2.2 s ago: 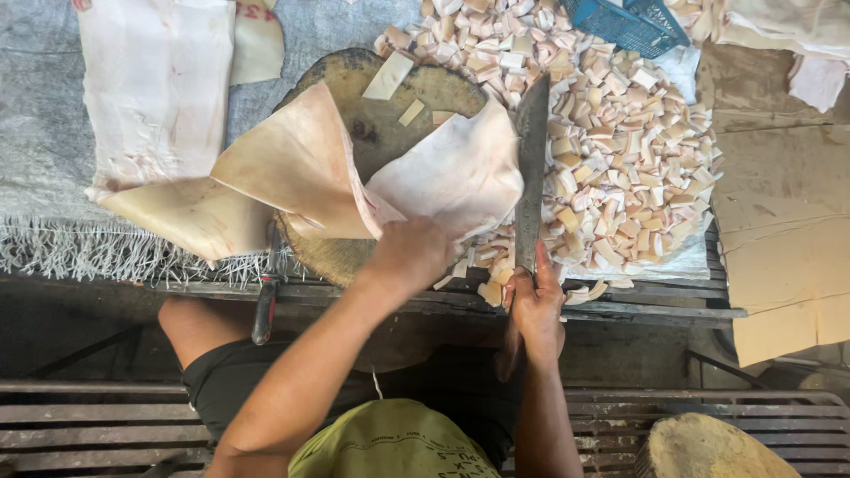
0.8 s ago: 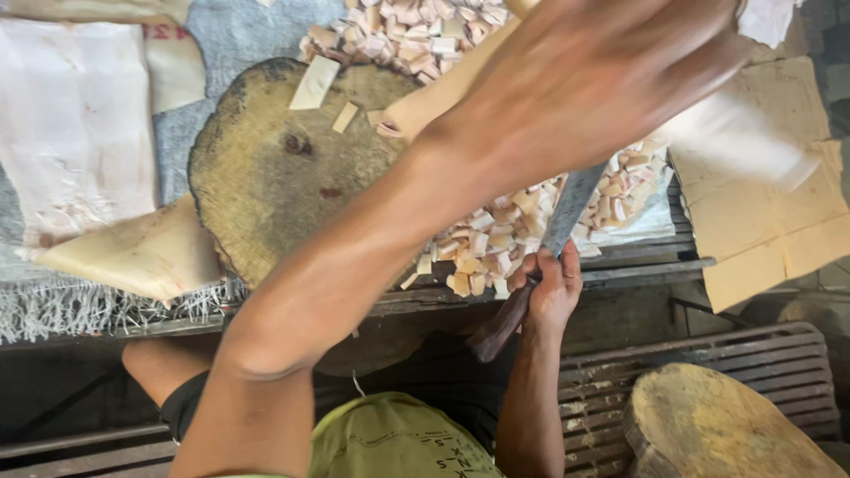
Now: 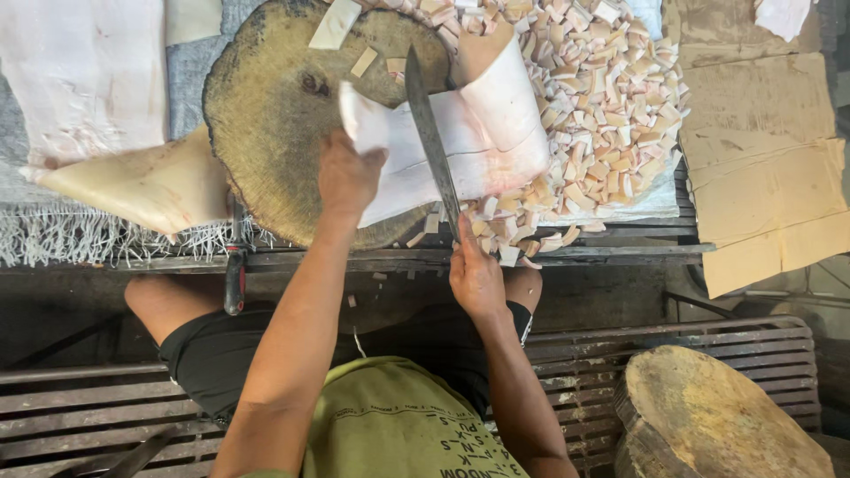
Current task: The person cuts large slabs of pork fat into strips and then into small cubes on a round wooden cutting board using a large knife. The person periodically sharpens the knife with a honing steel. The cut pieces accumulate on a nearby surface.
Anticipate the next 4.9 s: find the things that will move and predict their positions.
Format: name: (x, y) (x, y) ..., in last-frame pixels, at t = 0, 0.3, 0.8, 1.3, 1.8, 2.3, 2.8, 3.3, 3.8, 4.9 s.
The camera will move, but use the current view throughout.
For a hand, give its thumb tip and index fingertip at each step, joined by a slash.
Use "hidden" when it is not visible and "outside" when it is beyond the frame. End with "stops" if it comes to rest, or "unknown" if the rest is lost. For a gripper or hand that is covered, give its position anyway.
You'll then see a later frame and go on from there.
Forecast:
large machete-style knife: (436, 157) (427, 151) (619, 153) (426, 175) (412, 181) (480, 185) (401, 182) (254, 215) (465, 128) (352, 217)
honing steel with red and black handle: (238, 222) (238, 222) (238, 222) (238, 222) (238, 222) (238, 222) (238, 222) (260, 236) (269, 245) (389, 216)
long slab of pork fat with skin: (465, 139) (448, 142) (441, 141) (463, 133) stops
small squarish piece of pork fat: hidden hidden hidden (355, 187) (341, 195) (304, 160) stops
left hand: (384, 145)/(346, 137) (345, 153)/(322, 154) (349, 163)/(325, 156) (342, 182)/(328, 176) (326, 200)/(308, 181) (369, 146)/(317, 80) (327, 208)/(326, 198) (277, 246)/(248, 239) (260, 348)/(265, 343) (350, 288)/(343, 286)
right hand: (461, 253)/(467, 212) (455, 251)/(463, 214) (567, 248)/(611, 220) (457, 266)/(465, 227) (460, 282)/(462, 240) (474, 276)/(493, 238) (420, 267)/(421, 224) (339, 309)/(324, 299) (432, 291)/(432, 282) (425, 309)/(433, 290)

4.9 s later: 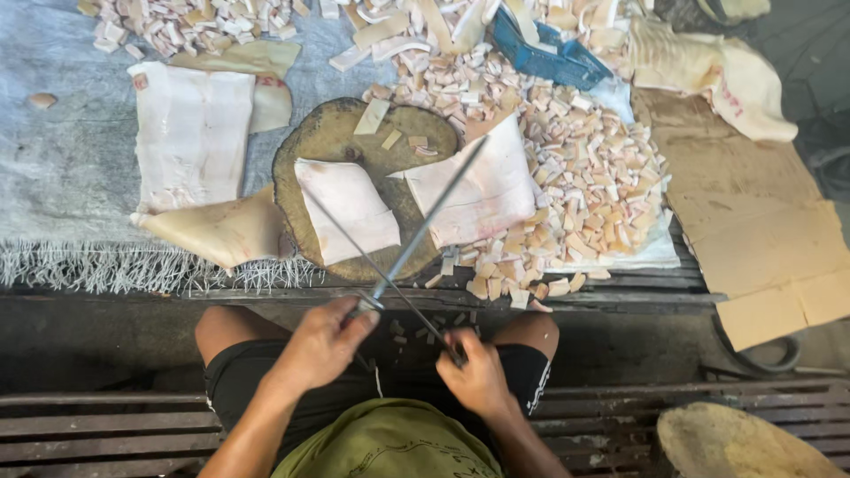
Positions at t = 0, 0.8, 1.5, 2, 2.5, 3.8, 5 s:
large machete-style knife: (377, 270) (439, 270) (335, 304) (636, 216) (584, 185) (707, 195) (454, 257)
honing steel with red and black handle: (409, 250) (468, 241) (445, 254) (480, 280) (450, 267) (504, 272) (469, 240)
left hand: (374, 316)/(367, 319) (394, 317)/(391, 301) (364, 355)/(362, 349) (402, 338)/(401, 321) (381, 336)/(374, 322) (397, 342)/(399, 323) (387, 310)/(384, 307)
right hand: (443, 357)/(450, 339) (451, 384)/(457, 371) (461, 322)/(468, 289) (489, 300)/(495, 285) (484, 290)/(489, 283) (536, 274)/(537, 263) (464, 365)/(472, 350)

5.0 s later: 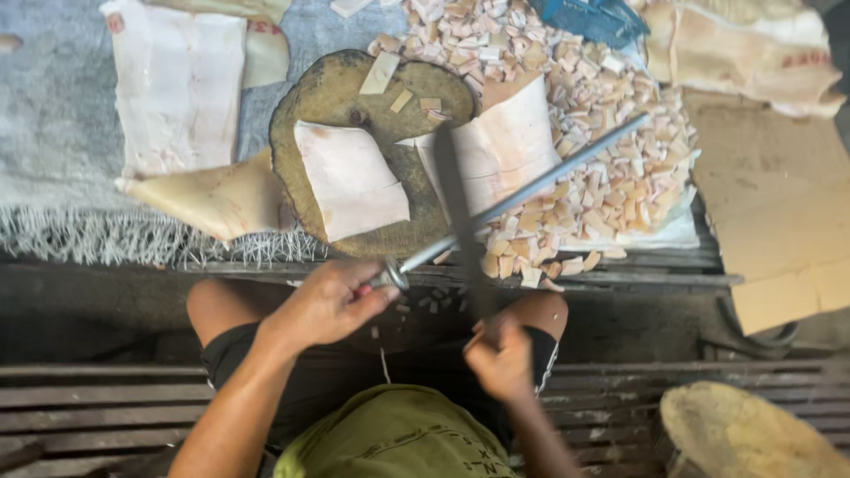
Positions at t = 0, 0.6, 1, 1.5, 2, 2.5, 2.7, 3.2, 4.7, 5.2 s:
large machete-style knife: (464, 232) (618, 147) (485, 165) (311, 220) (655, 131) (380, 152) (371, 126) (371, 196) (529, 189) (555, 148)
honing steel with red and black handle: (485, 219) (470, 238) (444, 232) (417, 232) (479, 248) (336, 202) (326, 200) (245, 176) (242, 179) hidden
long slab of pork fat with skin: (502, 149) (502, 149) (502, 149) (502, 149) (502, 149) (502, 149) (502, 149) (502, 149) (494, 168) (285, 84)
left hand: (396, 291)/(392, 287) (391, 307)/(389, 294) (379, 298)/(375, 291) (362, 302)/(360, 304) (397, 318)/(397, 309) (328, 267)/(327, 277) (303, 288)/(305, 299) (250, 247)/(245, 249) (505, 156)/(499, 135) (243, 74)/(172, 50)
right hand: (470, 343)/(479, 329) (512, 259)/(519, 247) (474, 296)/(476, 279) (431, 301)/(445, 279) (543, 236)/(545, 228) (395, 276)/(393, 268) (383, 223)/(381, 212) (403, 312)/(401, 300) (478, 304)/(484, 291) (490, 286)/(492, 272)

